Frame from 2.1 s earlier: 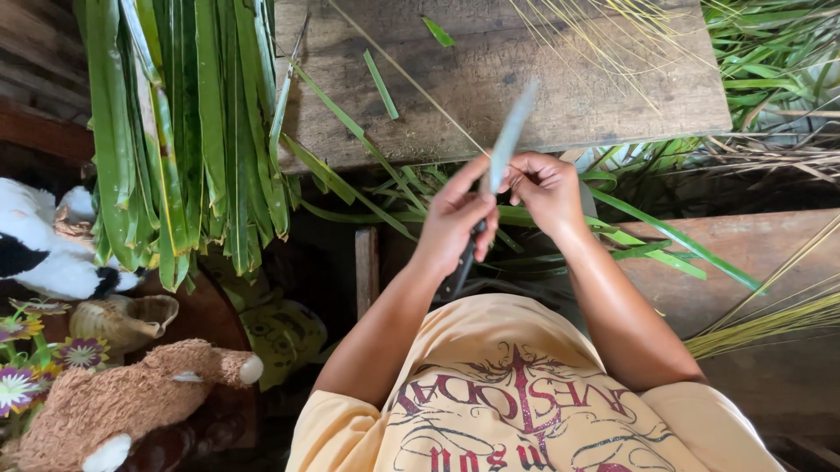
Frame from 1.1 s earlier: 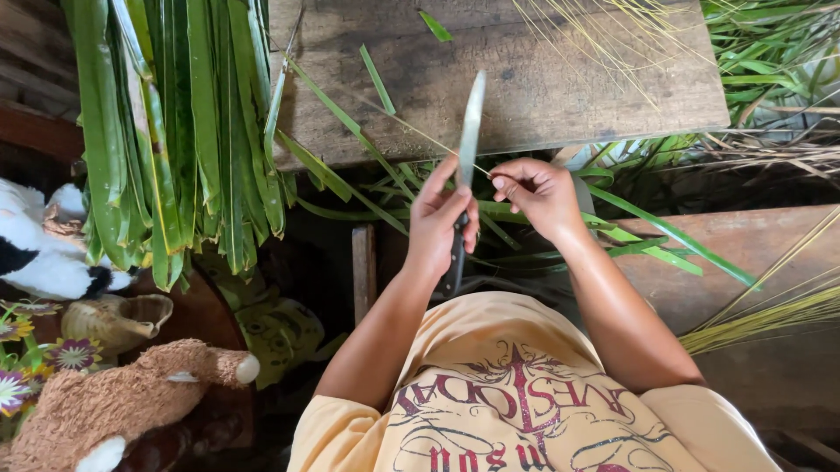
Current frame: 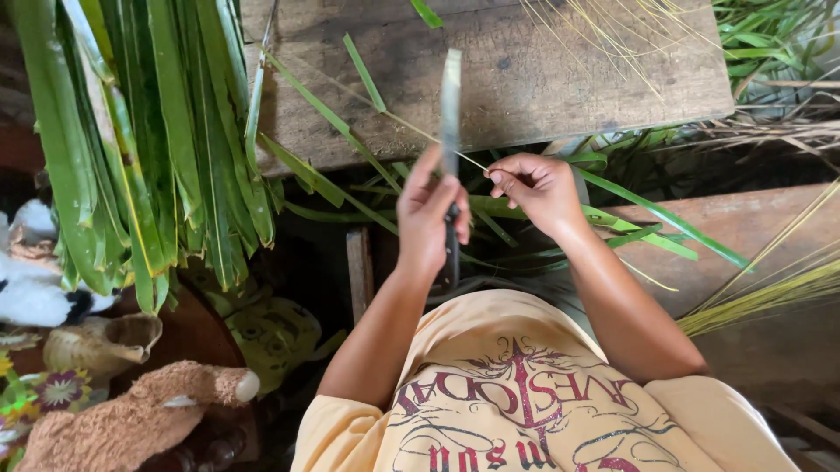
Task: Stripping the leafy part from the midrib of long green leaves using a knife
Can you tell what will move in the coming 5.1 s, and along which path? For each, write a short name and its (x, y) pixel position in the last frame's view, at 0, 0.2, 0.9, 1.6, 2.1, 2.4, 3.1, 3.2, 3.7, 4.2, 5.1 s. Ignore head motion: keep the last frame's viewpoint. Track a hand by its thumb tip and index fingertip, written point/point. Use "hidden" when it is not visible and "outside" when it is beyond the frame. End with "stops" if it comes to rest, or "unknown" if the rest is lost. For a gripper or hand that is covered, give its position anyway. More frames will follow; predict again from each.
black-handled knife: (450, 170) (479, 171) (535, 141) (625, 167) (680, 199) (723, 231) (726, 281) (725, 282) (724, 264) (724, 219) (541, 132)
thin yellow leaf midrib: (472, 163) (468, 146) (530, 107) (627, 136) (699, 175) (774, 219) hidden hidden hidden hidden hidden
left hand: (454, 181)/(442, 140) (480, 184)/(471, 144) (537, 148)/(533, 113) (622, 184)/(617, 140) (648, 234)/(647, 210) (685, 261)/(689, 247) (700, 302)/(702, 289) (696, 303)/(702, 291) (683, 292)/(680, 270) (655, 308)/(679, 325) (452, 247)/(485, 274)
right hand: (492, 175)/(488, 173) (496, 168)/(494, 164) (560, 150)/(557, 142) (636, 154)/(629, 163) (710, 190)/(691, 200) (777, 231)/(768, 223) (806, 305)/(823, 298) (797, 307)/(834, 304) (724, 258)/(721, 252) (717, 217)/(712, 210) (537, 134)/(528, 125)

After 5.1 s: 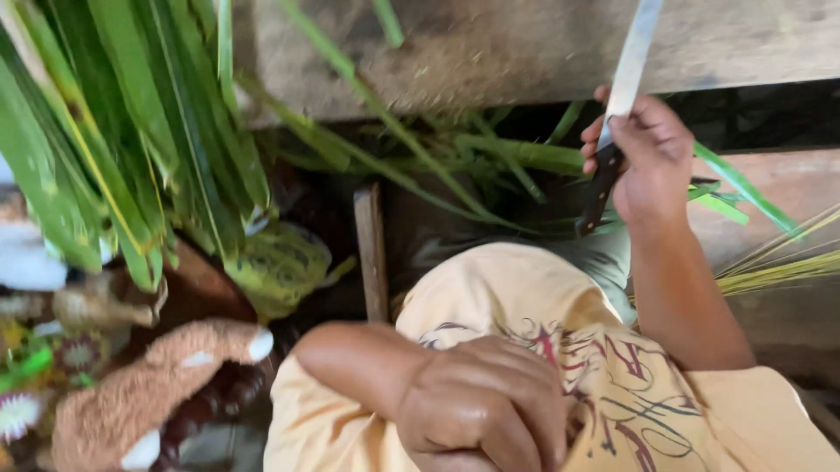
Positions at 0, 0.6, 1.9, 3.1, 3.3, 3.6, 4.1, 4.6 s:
black-handled knife: (618, 111) (548, 109) (324, 80) (120, 114) (135, 114) (268, 103) (483, 118) (516, 113)
long green palm leaf: hidden hidden hidden (117, 53) (173, 45) (268, 1) (426, 8) (435, 16)
left hand: outside/(531, 471) outside/(484, 469) (371, 177)/(353, 166) (166, 155)/(142, 155) (177, 158)/(159, 155) (304, 153)/(285, 137) (471, 153)/(473, 158) (501, 147)/(500, 151)
right hand: (612, 116)/(601, 95) (539, 125)/(529, 103) (333, 102)/(322, 100) (195, 146)/(184, 139) (231, 132)/(223, 138) (327, 131)/(316, 107) (508, 146)/(508, 142) (514, 136)/(514, 154)

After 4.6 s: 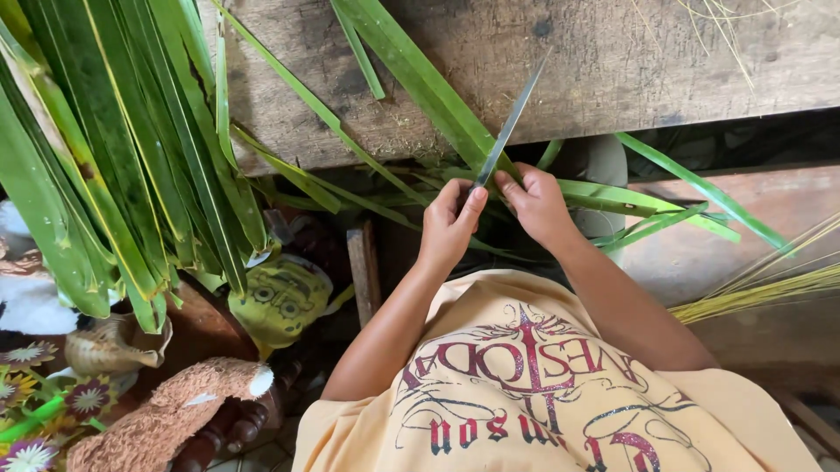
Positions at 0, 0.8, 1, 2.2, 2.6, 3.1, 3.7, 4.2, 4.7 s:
black-handled knife: (495, 157) (493, 164) (496, 169) (481, 155) (480, 161) (459, 140) (486, 172) stops
long green palm leaf: (413, 72) (432, 70) (435, 71) (440, 80) (428, 85) (412, 85) (408, 109) (432, 118) (445, 125)
left hand: (482, 190)/(483, 192) (476, 196)/(472, 192) (480, 198)/(473, 192) (475, 194)/(467, 179) (477, 191)/(473, 165) (461, 173)/(448, 137) (491, 194)/(484, 168) (488, 192)/(485, 165) (485, 191)/(475, 162)
right hand: (496, 175)/(498, 192) (506, 173)/(507, 191) (511, 176)/(509, 195) (503, 192)/(496, 191) (491, 184)/(487, 177) (510, 202)/(503, 192) (502, 178)/(497, 180) (509, 186)/(508, 188) (510, 188)/(504, 182)

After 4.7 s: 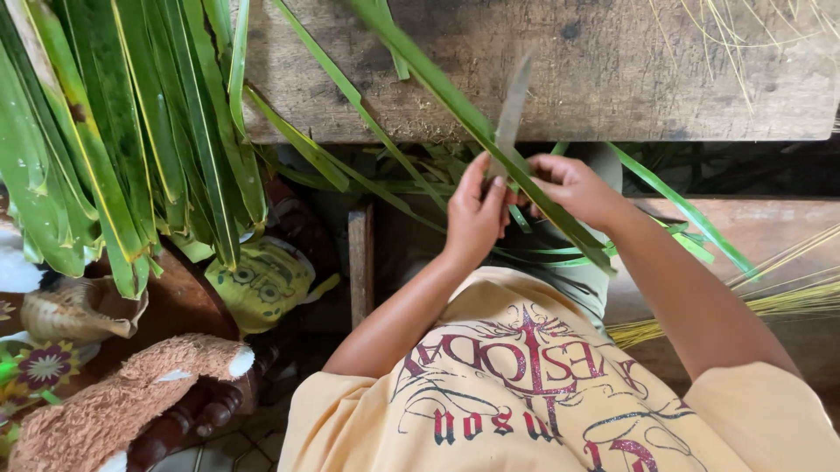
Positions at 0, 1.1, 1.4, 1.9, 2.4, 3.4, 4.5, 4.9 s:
black-handled knife: (500, 160) (491, 156) (512, 173) (493, 156) (486, 145) (488, 144) (475, 120) (454, 117)
long green palm leaf: (466, 111) (458, 123) (494, 139) (476, 127) (463, 113) (444, 90) (448, 92) (433, 99)
left hand: (497, 182)/(489, 153) (489, 180)/(479, 154) (510, 191)/(504, 165) (490, 177)/(483, 150) (484, 164)/(477, 140) (482, 159)/(479, 138) (468, 139)/(474, 119) (454, 134)/(462, 129)
right hand: (520, 182)/(514, 176) (541, 193)/(535, 190) (519, 175)/(515, 175) (540, 189)/(535, 187) (501, 159)/(495, 149) (493, 145)/(492, 139) (494, 140)/(490, 133) (515, 161)/(508, 151)

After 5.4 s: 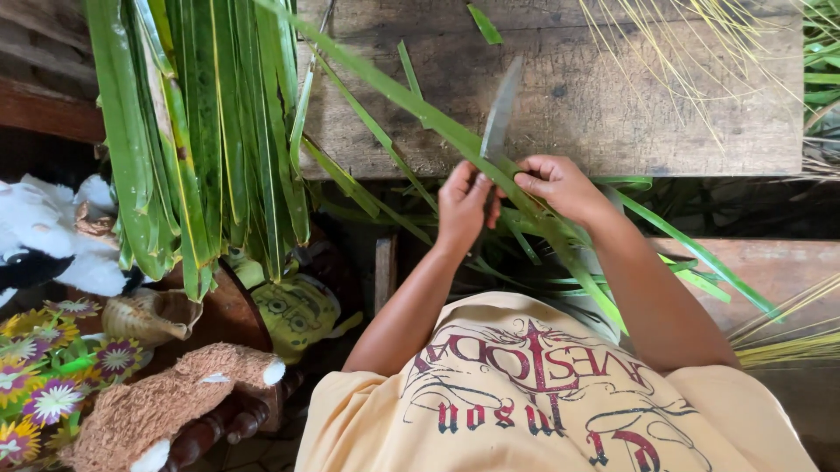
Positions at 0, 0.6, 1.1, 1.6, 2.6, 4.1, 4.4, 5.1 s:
black-handled knife: (488, 160) (486, 159) (464, 147) (490, 160) (454, 152) (448, 168) (431, 174) (434, 183)
long green palm leaf: (472, 151) (474, 152) (479, 158) (497, 173) (503, 185) (506, 211) (493, 213) (500, 216)
left hand: (484, 174)/(492, 166) (485, 175)/(492, 172) (463, 162)/(470, 159) (486, 179)/(492, 169) (452, 169)/(450, 148) (447, 186)/(439, 153) (433, 191)/(420, 162) (437, 206)/(412, 174)
right hand: (515, 180)/(511, 179) (513, 175)/(508, 173) (528, 183)/(524, 185) (498, 168)/(495, 170) (496, 177)/(493, 175) (447, 177)/(460, 167) (455, 169)/(466, 160) (443, 193)/(443, 176)

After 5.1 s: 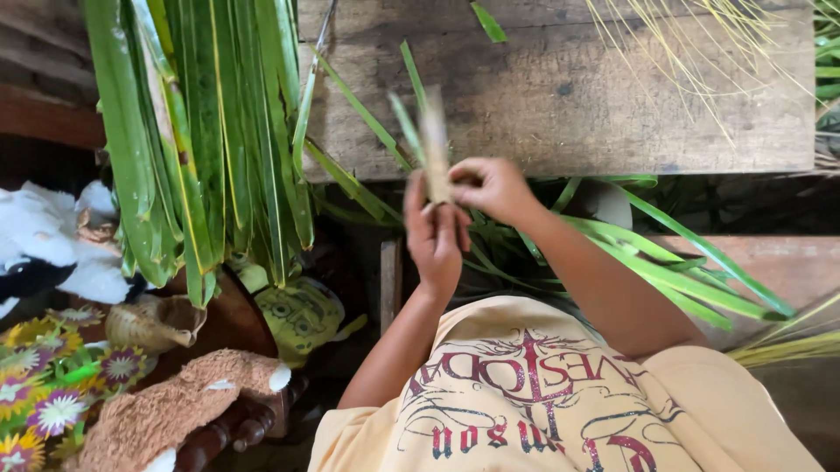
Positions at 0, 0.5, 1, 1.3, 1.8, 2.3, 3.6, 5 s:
black-handled knife: (438, 184) (461, 182) (495, 189) (453, 169) (522, 194) (510, 184) (478, 148) (470, 147)
long green palm leaf: (505, 216) (540, 213) (531, 198) (514, 199) (484, 143) (466, 126) (485, 147) (488, 184)
left hand: (442, 207)/(416, 175) (459, 199)/(446, 170) (489, 205)/(486, 177) (452, 184)/(450, 166) (518, 202)/(507, 162) (505, 190)/(500, 159) (475, 169)/(466, 138) (470, 169)/(460, 135)
right hand: (447, 194)/(447, 177) (484, 199)/(461, 174) (503, 201)/(497, 199) (515, 210)/(513, 216) (526, 186)/(522, 188) (522, 182)/(513, 178) (513, 168)/(507, 165) (490, 164)/(482, 157)

